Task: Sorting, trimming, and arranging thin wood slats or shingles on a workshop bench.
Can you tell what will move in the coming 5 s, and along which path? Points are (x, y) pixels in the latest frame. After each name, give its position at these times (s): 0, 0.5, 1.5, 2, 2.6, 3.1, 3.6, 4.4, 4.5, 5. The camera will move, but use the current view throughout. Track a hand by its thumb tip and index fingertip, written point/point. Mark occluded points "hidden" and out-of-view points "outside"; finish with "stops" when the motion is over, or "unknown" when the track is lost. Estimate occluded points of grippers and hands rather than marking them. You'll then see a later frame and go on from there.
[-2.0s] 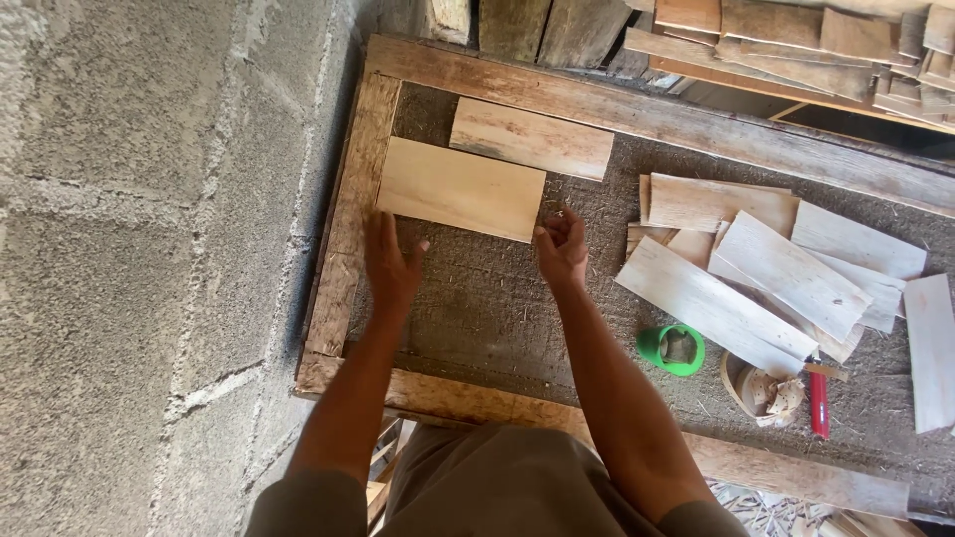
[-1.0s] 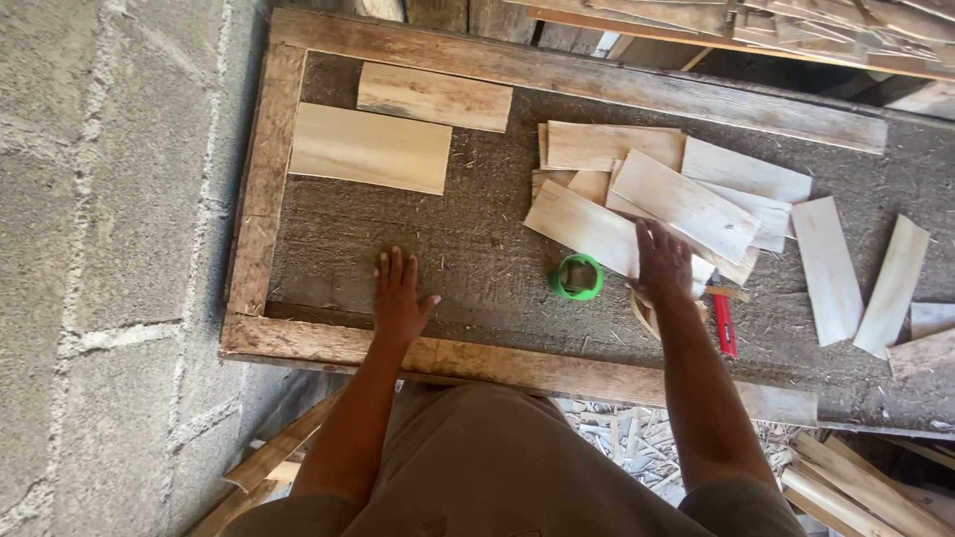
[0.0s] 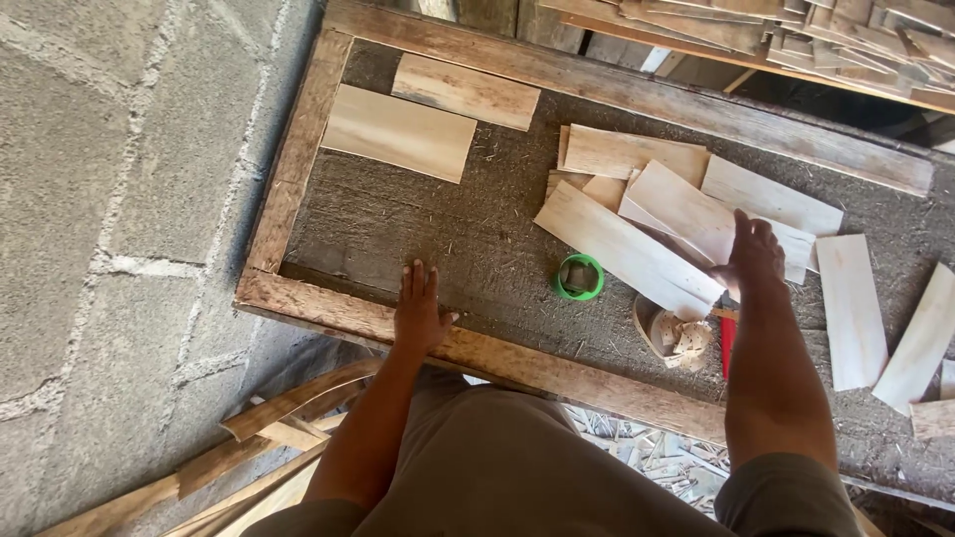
narrow pale wood slat with small knot: (689, 215) (587, 174) (439, 210) stops
left hand: (456, 314)/(431, 266) (450, 272)/(431, 259) (363, 202)/(361, 191) (365, 202)/(361, 184) (366, 203)/(362, 183) (369, 203)/(355, 179) (371, 209)/(358, 185) stops
right hand: (708, 276)/(740, 211) (615, 245)/(663, 165) (495, 236)/(511, 217) (497, 230)/(513, 205) stops

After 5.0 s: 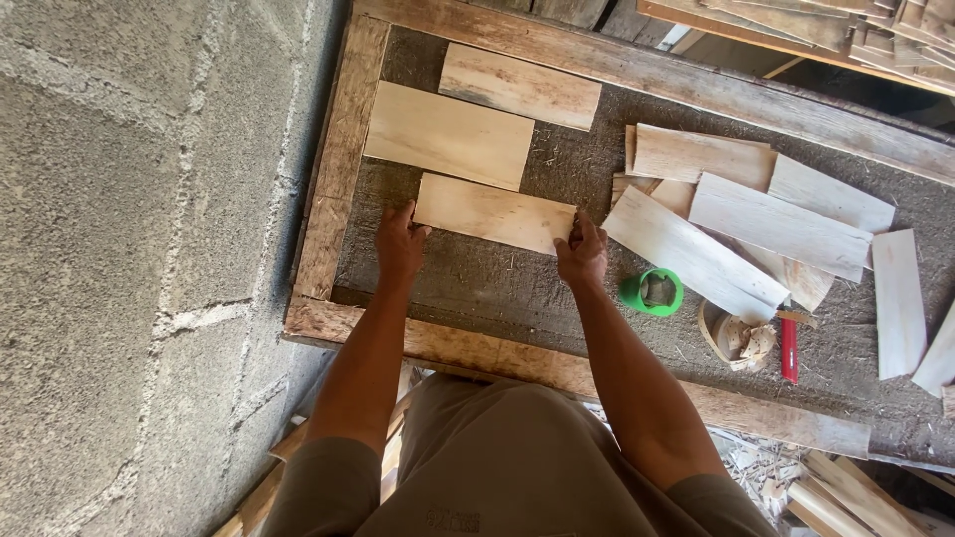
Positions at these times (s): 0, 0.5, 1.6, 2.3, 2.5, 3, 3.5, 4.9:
wide orange-streaked slat with dark edge: (794, 274) (794, 274) (794, 274) (788, 282) (809, 272) (795, 255) (829, 284) (620, 240)
left hand: (428, 230)/(411, 201) (427, 238)/(402, 215) (571, 338)/(561, 292) (571, 339)/(565, 296) (573, 339)/(566, 297) (570, 339)/(563, 296) (570, 341)/(564, 299) (570, 294)/(568, 275)
right hand: (557, 244)/(583, 211) (556, 244)/(601, 214) (822, 306)/(884, 296) (820, 294)/(829, 307) (859, 282)/(866, 286) (877, 284)/(875, 281) (900, 332)/(914, 324) (711, 306)/(728, 286)

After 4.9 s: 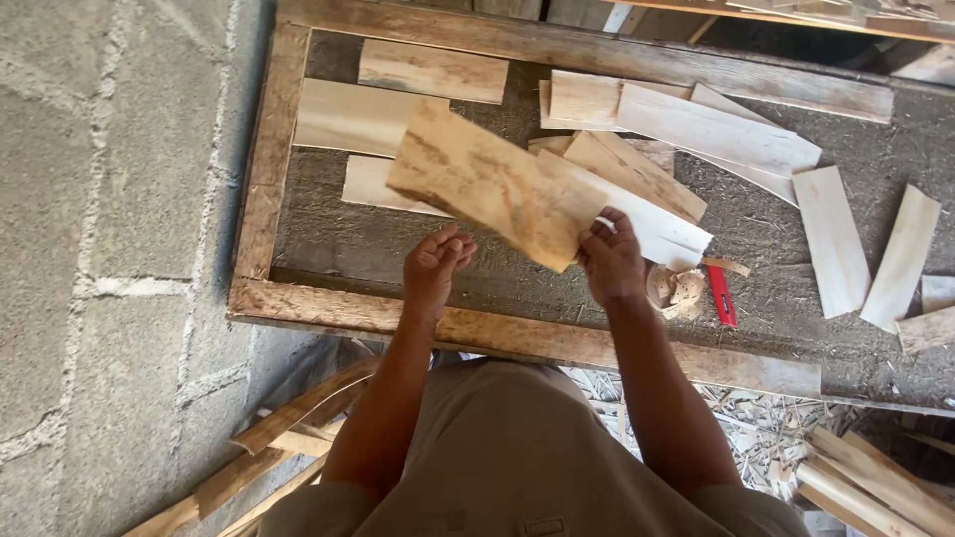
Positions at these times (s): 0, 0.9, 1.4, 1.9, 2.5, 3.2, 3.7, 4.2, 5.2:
wide orange-streaked slat with dark edge: (489, 185) (395, 295) (395, 313) (418, 279) (686, 165) (730, 132) stops
pale slat with gray-stained brown reverse: (831, 240) (831, 240) (831, 240) (831, 240) (831, 240) (831, 240) (935, 173) (658, 119) (649, 132)
left hand: (456, 243)/(456, 227) (385, 270)/(372, 284) (402, 288)/(378, 294) (353, 267)/(336, 255) (425, 285)/(429, 278) (502, 311)/(491, 301) (514, 301)/(501, 291) (535, 268)/(532, 245) (470, 293)/(468, 289)
right hand: (583, 233)/(597, 213) (484, 271)/(490, 241) (482, 298)/(488, 295) (506, 292)/(504, 286) (714, 222)/(715, 221) (798, 254)/(793, 222) (917, 194)/(936, 180) (661, 182)/(692, 140) (710, 137)/(689, 124)

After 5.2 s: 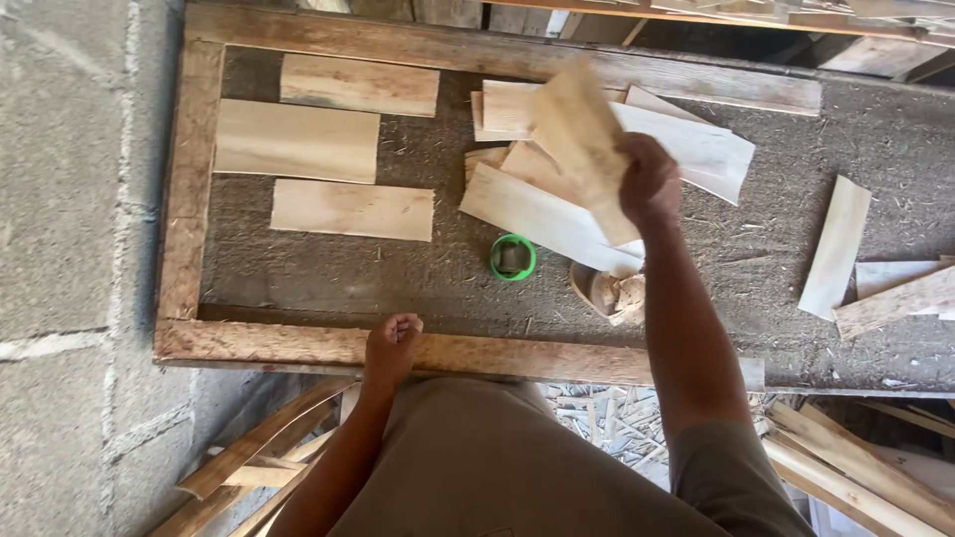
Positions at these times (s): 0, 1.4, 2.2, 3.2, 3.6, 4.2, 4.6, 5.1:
pale slat with gray-stained brown reverse: (588, 149) (540, 164) stops
wide pale slat with gray grain: (671, 107) (806, 183) (537, 170) (308, 273) stops
left hand: (417, 324)/(416, 319) (449, 328)/(446, 323) (376, 257)/(375, 240) (201, 324)/(197, 313) (207, 322)/(198, 308) (206, 321)/(196, 311) stops
right hand: (642, 160)/(621, 148) (857, 214)/(859, 218) (607, 223)/(628, 205) (364, 294)/(372, 285) (361, 295)/(371, 288) (361, 295)/(369, 285) stops

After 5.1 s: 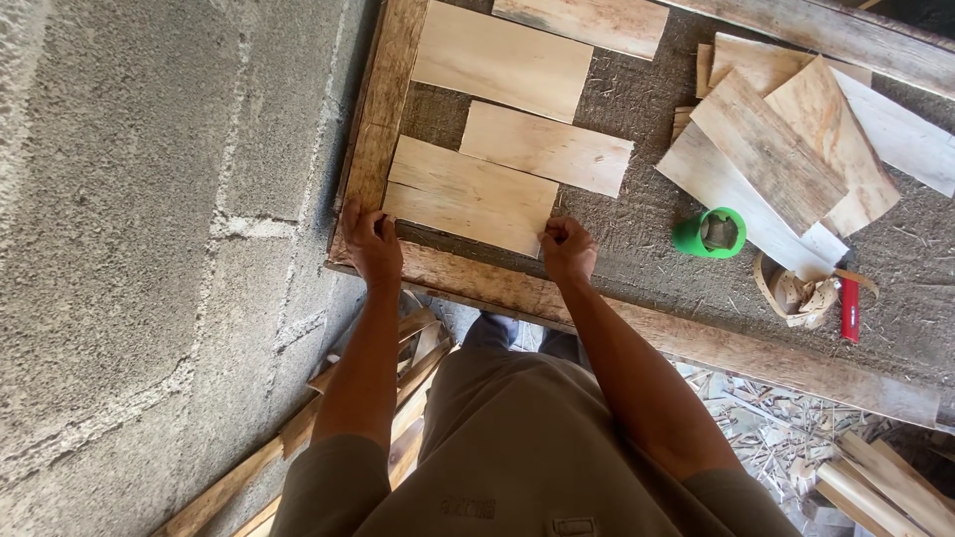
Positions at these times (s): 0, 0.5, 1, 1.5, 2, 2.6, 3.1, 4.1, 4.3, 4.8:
wide pale slat with gray grain: (470, 197) (470, 202) (466, 205) (462, 200) (460, 201) (458, 213) stops
left hand: (390, 218)/(381, 214) (383, 220)/(383, 226) (395, 232)/(374, 217) (381, 243)/(360, 224) (381, 242)/(358, 222) (378, 243)/(365, 221) (380, 241)/(369, 220) (394, 235)/(362, 220) (406, 230)/(374, 210) (448, 224)/(409, 192)
right hand: (541, 233)/(548, 225) (542, 234)/(548, 231) (523, 246)/(552, 210) (516, 268)/(528, 196) (520, 269)/(524, 189) (523, 281)/(517, 205) (526, 260)/(530, 202) (528, 259)/(544, 203) stops

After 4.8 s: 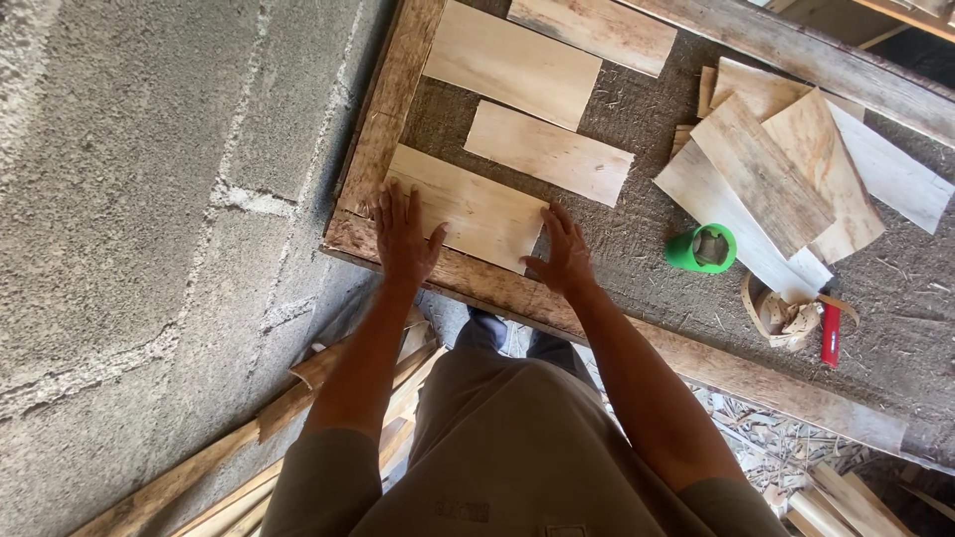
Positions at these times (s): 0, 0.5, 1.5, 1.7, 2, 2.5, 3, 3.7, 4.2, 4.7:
left hand: (448, 221)/(413, 185) (493, 218)/(465, 179) (494, 224)/(466, 185) (493, 224)/(468, 183) (494, 223)/(476, 177) (492, 223)/(480, 177) (488, 222)/(487, 177) stops
right hand: (524, 263)/(545, 208) (584, 213)/(610, 159) (594, 212)/(614, 145) (593, 215)/(611, 148) (588, 221)/(608, 154) (587, 223)/(608, 156) (590, 226)/(613, 159) stops

